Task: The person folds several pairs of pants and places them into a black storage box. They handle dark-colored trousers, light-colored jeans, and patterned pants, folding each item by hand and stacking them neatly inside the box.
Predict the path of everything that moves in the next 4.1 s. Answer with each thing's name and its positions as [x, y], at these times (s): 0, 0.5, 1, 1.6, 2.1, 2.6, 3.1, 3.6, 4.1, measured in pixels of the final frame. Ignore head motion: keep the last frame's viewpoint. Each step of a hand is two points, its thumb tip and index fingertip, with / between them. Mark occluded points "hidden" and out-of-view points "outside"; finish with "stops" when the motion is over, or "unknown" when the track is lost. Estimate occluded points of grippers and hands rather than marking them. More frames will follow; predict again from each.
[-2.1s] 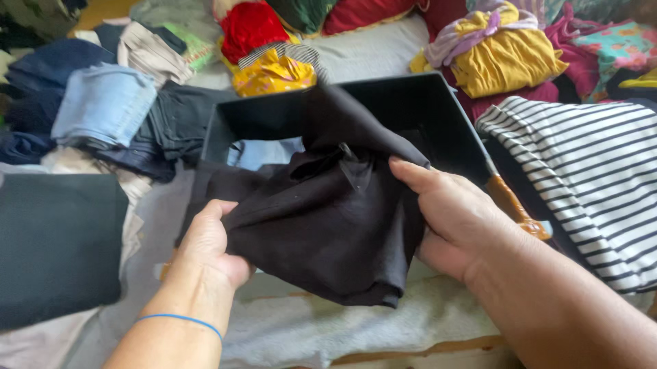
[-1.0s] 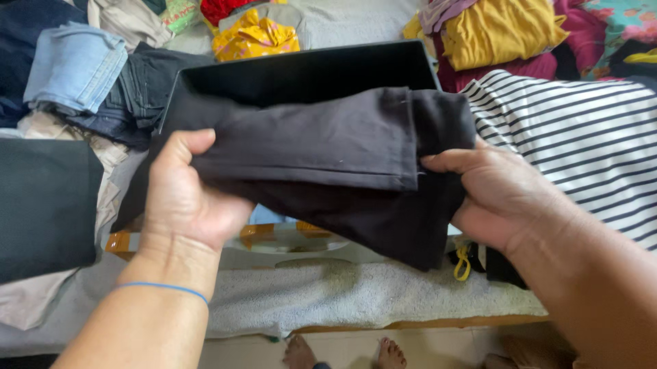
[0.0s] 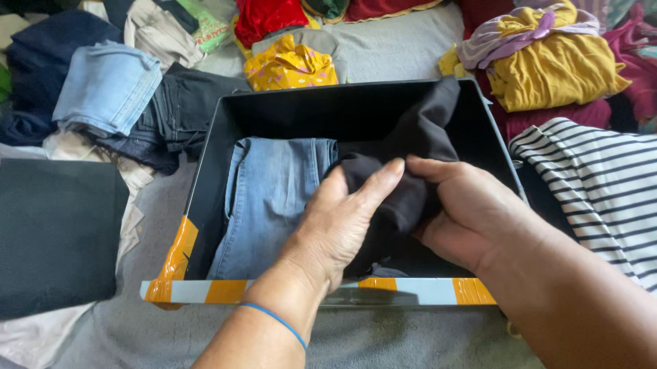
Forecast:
black trousers: [402, 190] [390, 182] [394, 188] [378, 165] [342, 169] [385, 158] [388, 158] [338, 217] [323, 195]
left hand: [395, 168]/[396, 171] [306, 164]/[312, 192] [382, 158]/[395, 177] [421, 186]/[369, 178] [294, 123]/[344, 129] [322, 170]/[350, 195] [322, 165]/[354, 186] [306, 156]/[287, 150] [433, 207]/[419, 182]
right hand: [408, 155]/[386, 156] [424, 140]/[398, 142] [423, 145]/[394, 154] [429, 148]/[383, 151] [358, 267]/[367, 194] [419, 137]/[370, 139] [437, 122]/[387, 127] [395, 193]/[405, 234] [432, 151]/[411, 160]

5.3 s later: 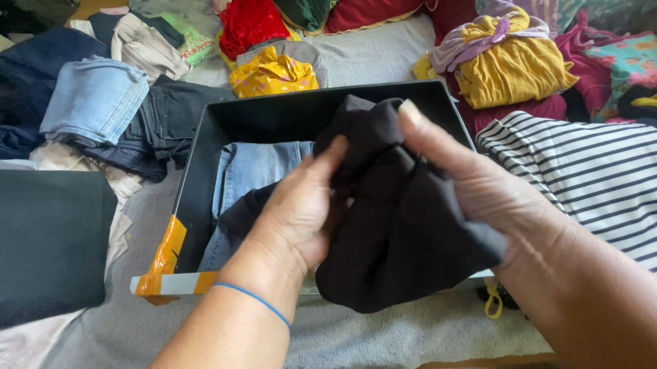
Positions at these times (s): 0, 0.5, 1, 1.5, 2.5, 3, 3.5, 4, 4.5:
black trousers: [390, 215] [387, 162] [400, 181] [351, 185] [384, 176] [349, 177] [354, 198] [373, 215] [378, 206]
left hand: [341, 135]/[357, 138] [322, 79]/[334, 71] [418, 213]/[354, 148] [329, 158]/[343, 156] [439, 200]/[389, 172] [391, 193]/[356, 189] [312, 125]/[332, 139] [386, 186]/[361, 166] [367, 175]/[355, 167]
right hand: [411, 122]/[367, 156] [438, 111]/[400, 123] [463, 114]/[407, 133] [395, 142]/[375, 143] [416, 160]/[392, 161] [391, 167]/[363, 168] [383, 191]/[366, 187] [382, 174]/[369, 184] [411, 162]/[397, 156]

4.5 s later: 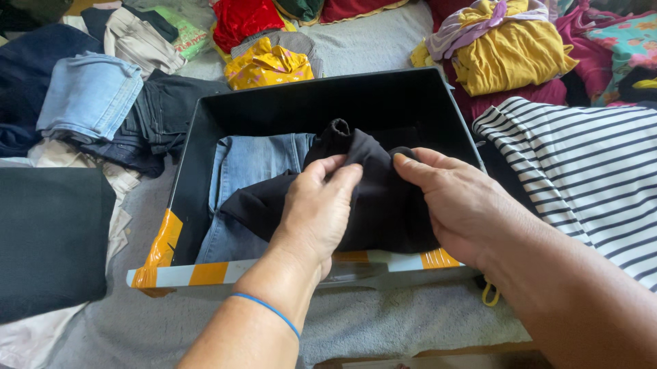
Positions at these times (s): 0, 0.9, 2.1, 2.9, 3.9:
black trousers: [370, 200] [354, 197] [380, 174] [357, 182] [304, 216]
left hand: [357, 169]/[347, 161] [331, 169]/[337, 175] [432, 202]/[361, 122] [239, 176]/[243, 158] [165, 233]/[181, 184]
right hand: [400, 154]/[388, 149] [389, 170]/[381, 170] [399, 182]/[382, 154] [431, 100]/[425, 87] [373, 186]/[381, 183]

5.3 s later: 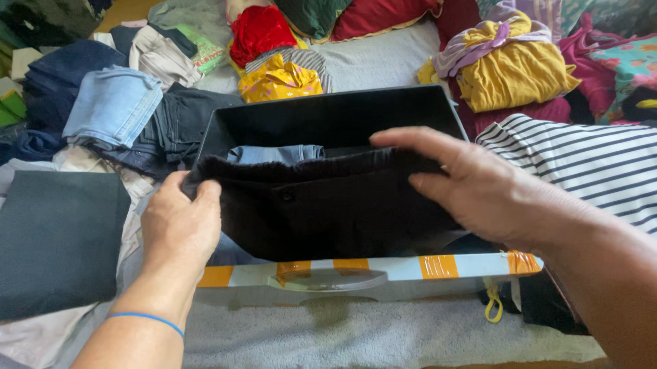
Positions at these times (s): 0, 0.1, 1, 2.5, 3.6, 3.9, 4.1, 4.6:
black trousers: [323, 210] [314, 213] [361, 181] [333, 158] [331, 167] [323, 162] [324, 170] [339, 178]
left hand: [209, 182]/[197, 179] [206, 180]/[195, 180] [271, 156]/[239, 124] [192, 97]/[168, 128] [196, 79]/[206, 93] [173, 66]/[199, 68] [182, 76]/[206, 75] [208, 107]/[238, 132]
right hand: [404, 183]/[366, 146] [409, 200]/[359, 174] [469, 120]/[456, 120] [465, 62]/[459, 47] [465, 88]/[407, 73] [465, 80]/[413, 71] [474, 92]/[442, 85] [498, 90]/[481, 87]

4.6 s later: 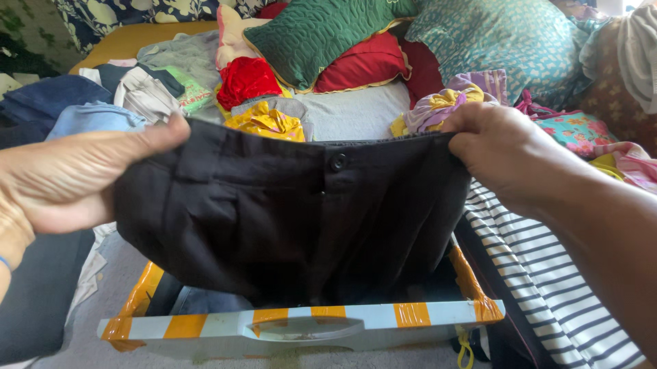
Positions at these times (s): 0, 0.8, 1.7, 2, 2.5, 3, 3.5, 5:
black trousers: [303, 215] [348, 211] [350, 206] [360, 185] [398, 161] [307, 227] [267, 234] [315, 241]
left hand: [176, 135]/[205, 161] [358, 118]/[311, 109] [292, 90]/[322, 88] [271, 69]/[305, 61] [140, 58]/[176, 32] [124, 150]/[151, 125] [267, 226]/[299, 218] [234, 228]/[271, 225]
right hand: [452, 147]/[437, 142] [369, 91]/[363, 101] [366, 193]/[380, 179] [396, 205]/[412, 184] [544, 121]/[525, 123] [380, 209]/[382, 193] [252, 293]/[242, 255] [410, 160]/[395, 144]

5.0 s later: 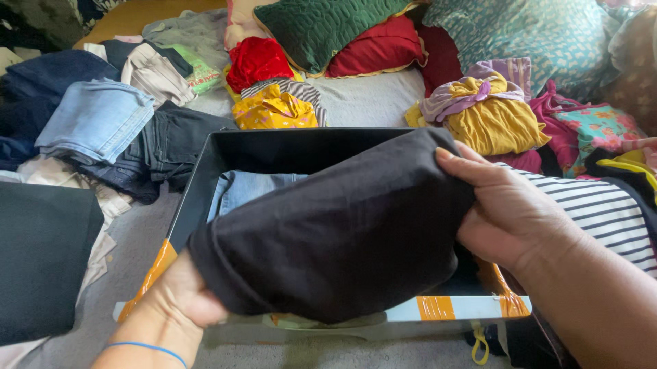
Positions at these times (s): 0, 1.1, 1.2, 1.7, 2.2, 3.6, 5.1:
black trousers: [339, 231] [368, 202] [360, 191] [353, 187] [335, 182] [392, 137] [274, 216]
left hand: [258, 216]/[294, 214] [294, 149]/[338, 157] [283, 115]/[330, 119] [249, 36]/[302, 32] [234, 44]/[297, 45] unknown
right hand: [440, 151]/[424, 134] [425, 158]/[422, 143] [410, 179]/[433, 152] [391, 185]/[397, 164] [359, 199]/[374, 139] [507, 186]/[506, 174] [312, 198]/[320, 177]

